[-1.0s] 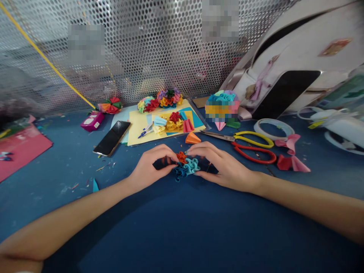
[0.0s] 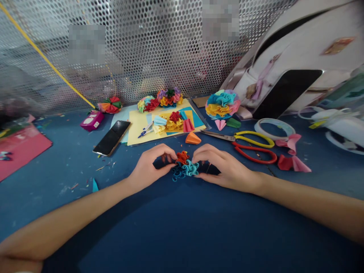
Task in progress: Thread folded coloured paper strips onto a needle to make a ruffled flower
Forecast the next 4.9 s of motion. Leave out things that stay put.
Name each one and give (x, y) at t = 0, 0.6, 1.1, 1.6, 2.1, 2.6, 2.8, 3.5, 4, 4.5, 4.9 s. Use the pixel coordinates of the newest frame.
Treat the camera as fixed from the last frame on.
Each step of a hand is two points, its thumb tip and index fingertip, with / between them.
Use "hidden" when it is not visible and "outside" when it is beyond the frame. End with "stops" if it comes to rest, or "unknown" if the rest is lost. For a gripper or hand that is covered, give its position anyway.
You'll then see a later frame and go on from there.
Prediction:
red folded paper strip: (188, 126) (188, 126) (188, 126) (188, 126) (188, 126) (188, 126) (188, 126) (188, 126) (188, 126) (187, 124) (199, 123)
left hand: (175, 163)/(176, 161) (168, 162)/(177, 160) (169, 156)/(175, 152) (182, 176)/(183, 146) (185, 186)/(187, 148) (175, 171)/(185, 146) (168, 166)/(182, 145) (158, 163)/(176, 144) (159, 151)/(160, 150) (158, 156)/(162, 150) (157, 157)/(163, 150)
right hand: (197, 172)/(193, 165) (197, 172)/(193, 167) (198, 175)/(195, 170) (198, 180)/(196, 170) (206, 162)/(199, 163) (202, 165)/(195, 164) (198, 169)/(194, 168) (203, 163)/(196, 164) (197, 145)/(188, 145) (183, 132)/(179, 124) (201, 124)/(195, 114)

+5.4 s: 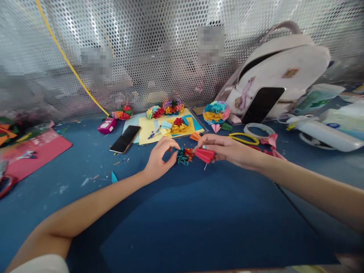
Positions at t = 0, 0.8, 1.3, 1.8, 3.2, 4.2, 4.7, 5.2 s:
blue and orange folded paper cluster: (184, 156) (183, 154) (184, 155) (187, 163) (188, 167) (186, 167) (188, 165) (189, 167)
red folded paper strip: (204, 155) (215, 155) (217, 159) (217, 160) (204, 171) (189, 172) (190, 172) (190, 169)
left hand: (175, 151)/(179, 150) (187, 167)/(173, 140) (181, 159)/(179, 140) (187, 161)/(190, 154) (184, 162)/(187, 163) (186, 165)/(186, 164) (184, 162)/(187, 162) (184, 160)/(189, 161)
right hand: (202, 147)/(200, 148) (208, 158)/(205, 156) (212, 162)/(204, 158) (212, 166)/(208, 157) (202, 163)/(202, 163) (191, 162)/(195, 164) (189, 165)/(192, 159) (192, 157)/(195, 160)

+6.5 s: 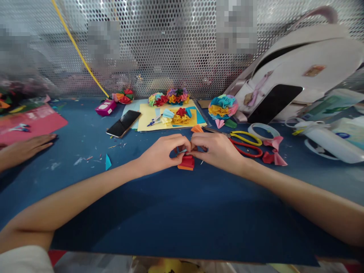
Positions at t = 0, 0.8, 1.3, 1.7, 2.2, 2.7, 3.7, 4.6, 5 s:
left hand: (180, 153)/(188, 154) (182, 151)/(187, 154) (179, 151)/(185, 154) (180, 150)/(186, 146) (180, 151)/(183, 151) (181, 150)/(185, 152) (180, 155)/(184, 154) (181, 156)/(183, 152) (181, 154)/(185, 151)
right hand: (190, 149)/(194, 153) (190, 149)/(193, 153) (188, 150)/(191, 153) (191, 149)/(193, 151) (190, 148)/(193, 152) (192, 150)/(194, 153) (187, 149)/(187, 150) (187, 151)/(185, 152) (187, 151)/(188, 152)

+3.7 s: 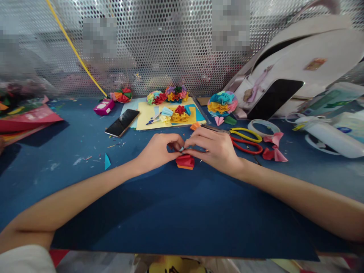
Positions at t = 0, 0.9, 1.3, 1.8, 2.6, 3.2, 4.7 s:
right hand: (186, 147)/(186, 148) (185, 149)/(184, 150) (186, 149)/(187, 150) (187, 148)/(188, 149) (185, 148)/(188, 147) (186, 155)/(189, 150) (190, 145)/(189, 146)

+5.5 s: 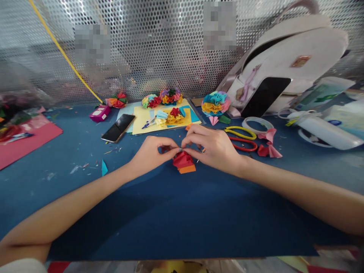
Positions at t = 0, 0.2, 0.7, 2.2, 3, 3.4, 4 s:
right hand: (184, 146)/(184, 148) (185, 145)/(185, 148) (184, 146)/(184, 148) (184, 147)/(184, 147) (185, 146)/(185, 149) (186, 148)/(185, 150) (206, 152)/(200, 153)

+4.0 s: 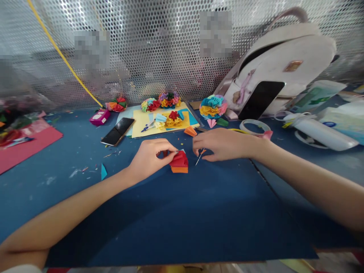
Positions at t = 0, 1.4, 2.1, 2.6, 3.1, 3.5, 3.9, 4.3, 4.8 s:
blue and orange folded paper cluster: (180, 166) (182, 170) (182, 170) (181, 175) stops
red folded paper strip: (179, 160) (181, 163) (180, 164) (178, 168) (178, 166) (179, 166) stops
needle with orange thread: (200, 157) hidden hidden hidden hidden (183, 151) (182, 153) (181, 155) hidden
left hand: (175, 151)/(177, 155) (174, 156)/(177, 159) (176, 154)/(179, 160) (174, 157)/(175, 163) (173, 154)/(178, 162) (176, 155)/(180, 161) (176, 158)/(178, 163) (175, 159)/(177, 163) (173, 160)/(172, 162)
right hand: (204, 154)/(199, 155) (189, 150)/(186, 151) (188, 150)/(185, 151) (187, 153)/(185, 155) (187, 152)/(185, 154) (193, 145)/(188, 147) (193, 147)/(185, 150) (187, 152)/(184, 155) (181, 157)/(182, 159)

